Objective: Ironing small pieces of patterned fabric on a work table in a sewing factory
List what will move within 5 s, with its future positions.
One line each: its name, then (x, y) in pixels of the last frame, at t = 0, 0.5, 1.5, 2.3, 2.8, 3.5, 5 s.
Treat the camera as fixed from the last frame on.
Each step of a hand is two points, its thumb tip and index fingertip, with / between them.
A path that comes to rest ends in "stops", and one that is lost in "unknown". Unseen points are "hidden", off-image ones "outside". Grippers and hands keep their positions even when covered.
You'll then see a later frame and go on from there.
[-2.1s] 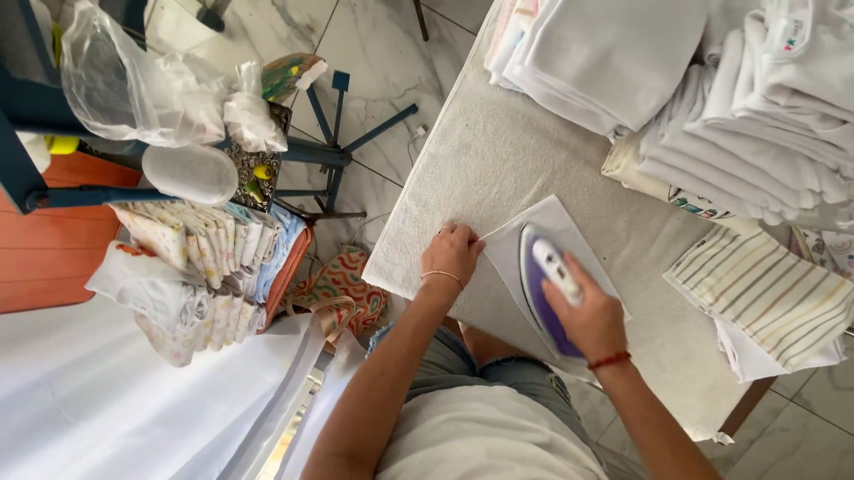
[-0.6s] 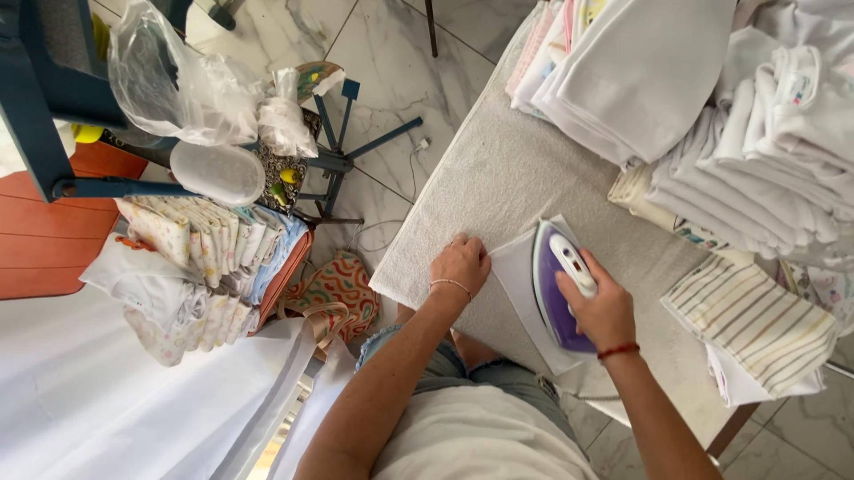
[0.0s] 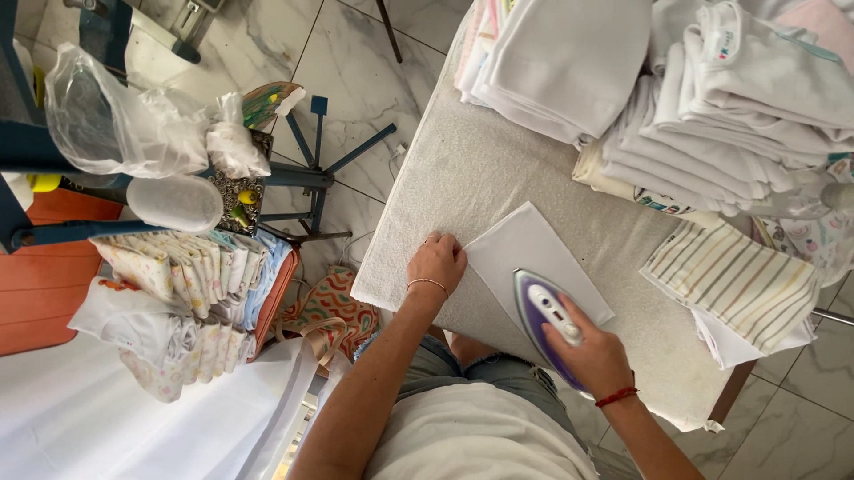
purple and white steam iron: (550, 327) (652, 358) (520, 244) (555, 298) (573, 338) (671, 388) (674, 387)
white rectangular fabric piece: (531, 260) (531, 260) (531, 260) (531, 260) (531, 260) (591, 299) (750, 315)
left hand: (459, 250)/(453, 255) (481, 252)/(468, 250) (445, 227)/(438, 224) (452, 240)/(448, 233) (514, 244)/(510, 225) (692, 315)/(679, 301) (825, 337)/(826, 335)
right hand: (549, 333)/(562, 295) (666, 347)/(692, 330) (557, 210)/(575, 217) (591, 283)/(612, 284) (630, 326)/(637, 333) (726, 383)/(733, 382) outside

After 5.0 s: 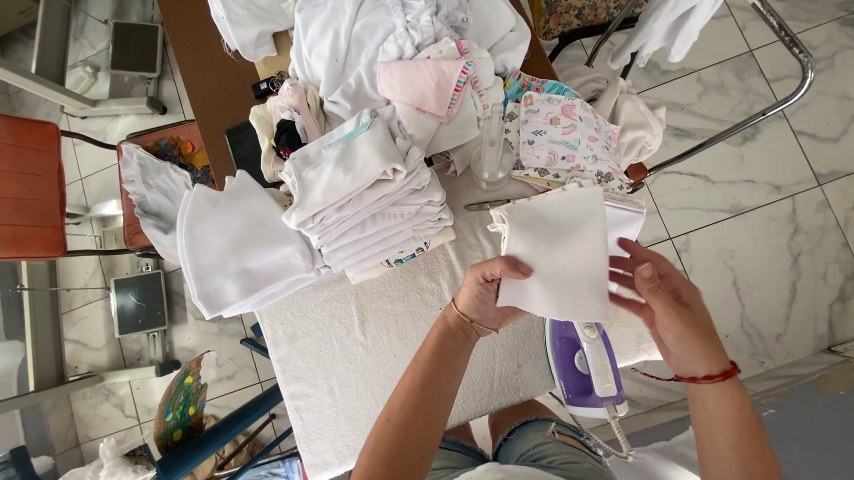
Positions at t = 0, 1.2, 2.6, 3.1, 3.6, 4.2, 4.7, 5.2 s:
purple and white steam iron: (584, 363) (584, 363) (584, 363) (584, 363) (584, 363) (616, 367) (480, 354) (470, 340)
white rectangular fabric piece: (558, 253) (576, 241) stops
plain pink fabric piece: (420, 84) (410, 88) (382, 407) (337, 326) (312, 340) (452, 393) (371, 409) (371, 409)
pink and teal striped fabric piece: (464, 77) hidden hidden (355, 363) (308, 360) stops
left hand: (522, 275)/(526, 270) (399, 375)/(399, 351) (331, 432)/(339, 405) (293, 354)/(282, 357) (269, 356)/(269, 363) (415, 372)/(412, 361) (382, 412)/(382, 414) (361, 430)/(361, 434)
right hand: (643, 268)/(618, 244) (419, 100)/(431, 61) (413, 384)/(391, 342) (388, 313)/(393, 282) (544, 367)/(586, 332) (585, 377)/(609, 349) (458, 385)/(447, 351) (446, 366)/(432, 336)

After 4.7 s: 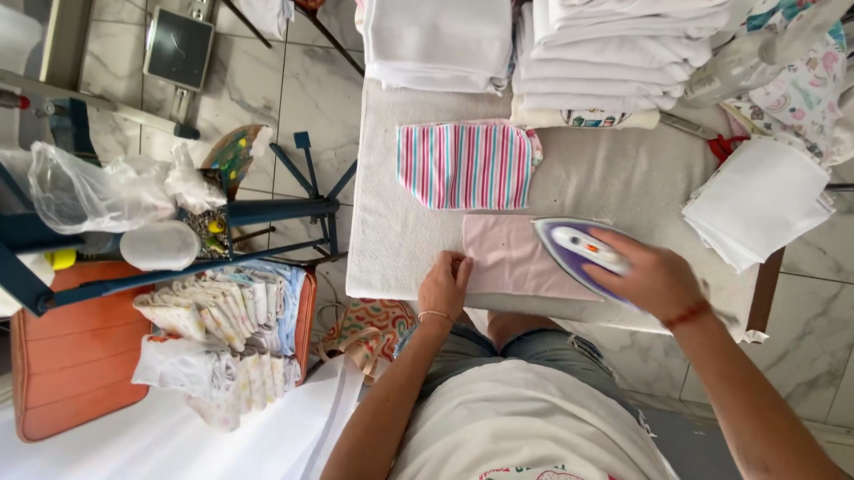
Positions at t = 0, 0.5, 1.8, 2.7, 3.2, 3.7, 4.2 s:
purple and white steam iron: (590, 257) (577, 242) (538, 270) (573, 271) (502, 275) (607, 253) (594, 245)
left hand: (470, 260)/(462, 263) (435, 267)/(430, 271) (391, 242)/(381, 252) stops
right hand: (590, 270)/(593, 233) (563, 250)/(565, 214) (513, 306)/(496, 278) (552, 301)/(534, 270) (476, 298)/(460, 262) (588, 246)/(603, 213) (589, 205)/(617, 200)

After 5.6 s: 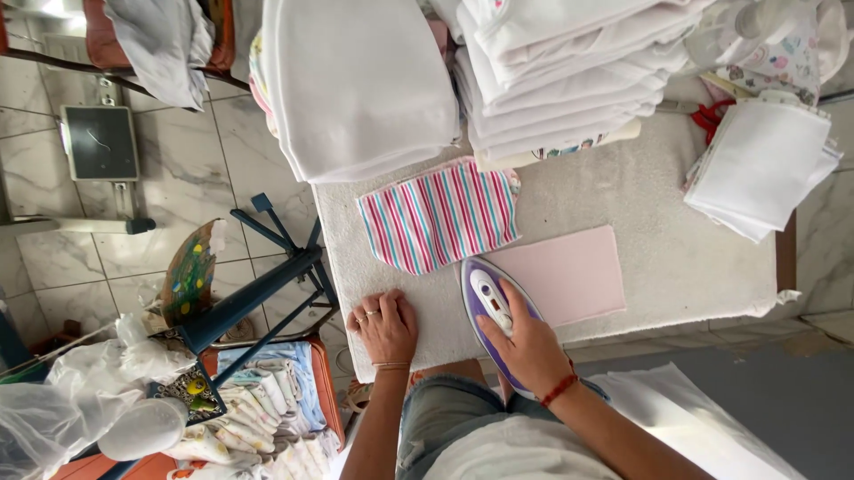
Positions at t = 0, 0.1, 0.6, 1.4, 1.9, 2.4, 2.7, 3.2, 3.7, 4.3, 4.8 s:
purple and white steam iron: (498, 317) (491, 310) (490, 316) (707, 306) (708, 307) (541, 303) (530, 351) (718, 313) (746, 320) (746, 320) (714, 335)
plain pink fabric piece: (560, 277) (560, 277) (560, 277) (560, 277) (560, 316) (606, 347) (606, 347) (606, 347) (568, 323) (746, 227) (746, 227)
pink and teal striped fabric piece: (438, 216) (438, 216) (438, 216) (438, 216) (438, 216) (438, 216) (438, 216) (440, 223) (434, 257) (642, 345) (540, 310)
left hand: (399, 300)/(397, 296) (399, 302)/(397, 297) (399, 301)/(397, 300) (483, 408)/(493, 397) (500, 384)/(488, 391) (432, 320)/(441, 344) (400, 308)/(407, 309) (393, 254)/(384, 266) (381, 287)/(374, 277) (571, 362)/(557, 371) (480, 319)/(465, 297)
right hand: (482, 321)/(501, 283) (468, 303)/(489, 271) (464, 318)/(480, 280) (704, 292)/(715, 259) (703, 289)/(716, 258) (521, 320)/(515, 278) (508, 389)/(492, 343) (727, 291)/(750, 271) (600, 278)/(613, 283) (751, 307)/(773, 288) (713, 334)/(726, 296)

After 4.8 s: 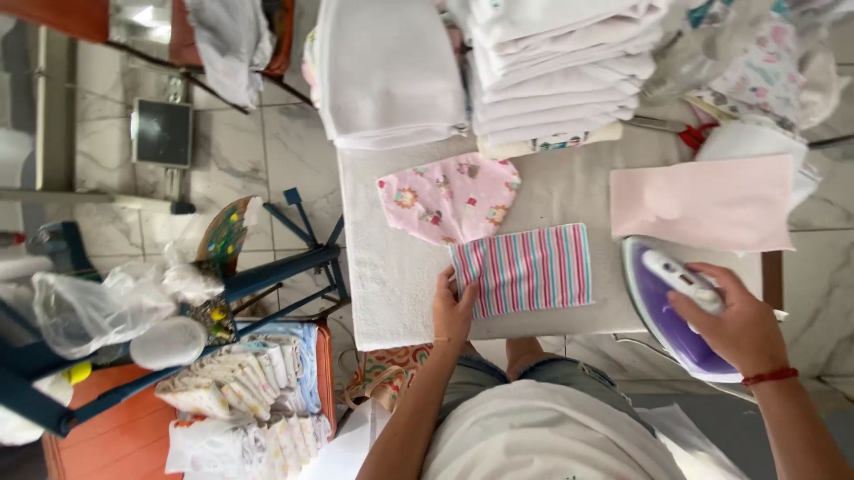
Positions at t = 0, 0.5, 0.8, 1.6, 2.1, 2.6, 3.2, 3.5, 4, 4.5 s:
purple and white steam iron: (678, 304) (546, 286) (517, 259) (522, 262) (597, 271) (639, 316) (632, 308) (643, 298) (609, 280) (486, 259)
pink and teal striped fabric piece: (523, 271) (498, 262) (492, 281) (492, 281) (530, 269) (652, 237) (757, 202) (705, 189) stops
pink animal print fabric piece: (450, 197) (450, 197) (450, 197) (450, 197) (450, 197) (450, 197) (450, 197) (450, 197) (455, 195) (408, 267)
left hand: (471, 282)/(461, 266) (445, 260)/(438, 248) (417, 261)/(417, 258) (420, 266)/(416, 261) (498, 286)/(482, 287) (649, 269)/(634, 270) (799, 203)/(807, 170) (552, 221)/(540, 201) (427, 204)/(412, 216) (386, 294)/(387, 301)
right hand: (674, 299)/(691, 272) (535, 317)/(516, 290) (508, 276)/(498, 244) (504, 265)/(513, 234) (585, 254)/(609, 239) (631, 296)/(653, 283) (637, 307)/(644, 304) (635, 289)/(648, 265) (595, 266)/(617, 246) (471, 269)/(480, 224)

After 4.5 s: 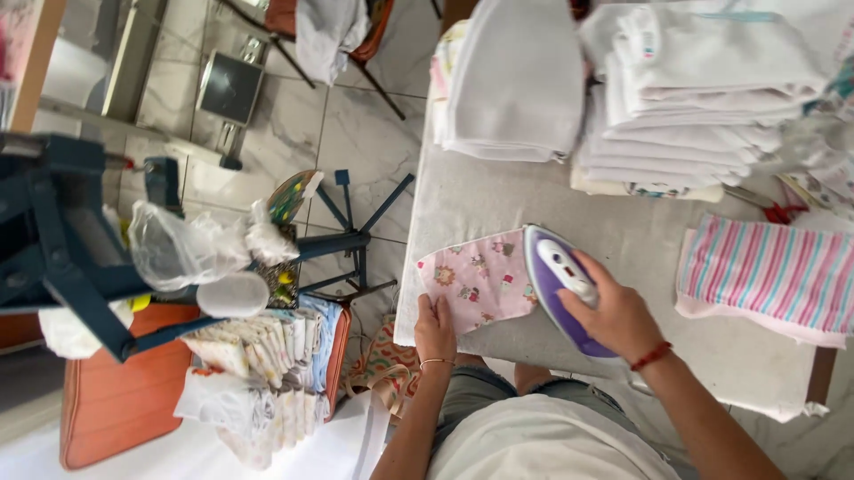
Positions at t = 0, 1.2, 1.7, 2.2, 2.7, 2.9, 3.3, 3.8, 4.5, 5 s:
purple and white steam iron: (567, 291) (592, 293) (501, 293) (563, 287) (480, 295) (483, 259) (484, 276) (479, 261) (526, 306) (560, 313)
pink animal print fabric piece: (478, 279) (500, 279) (436, 263) stops
left hand: (442, 298)/(439, 306) (487, 300)/(471, 280) (402, 285)/(395, 294) stops
right hand: (553, 298)/(566, 255) (597, 300)/(610, 255) (496, 321)/(486, 287) (555, 293)/(571, 259) (469, 275)/(495, 252) (478, 232)/(504, 215) (482, 246)/(507, 232) (473, 229)/(500, 218) (521, 277)/(544, 256) (565, 285)/(577, 272)

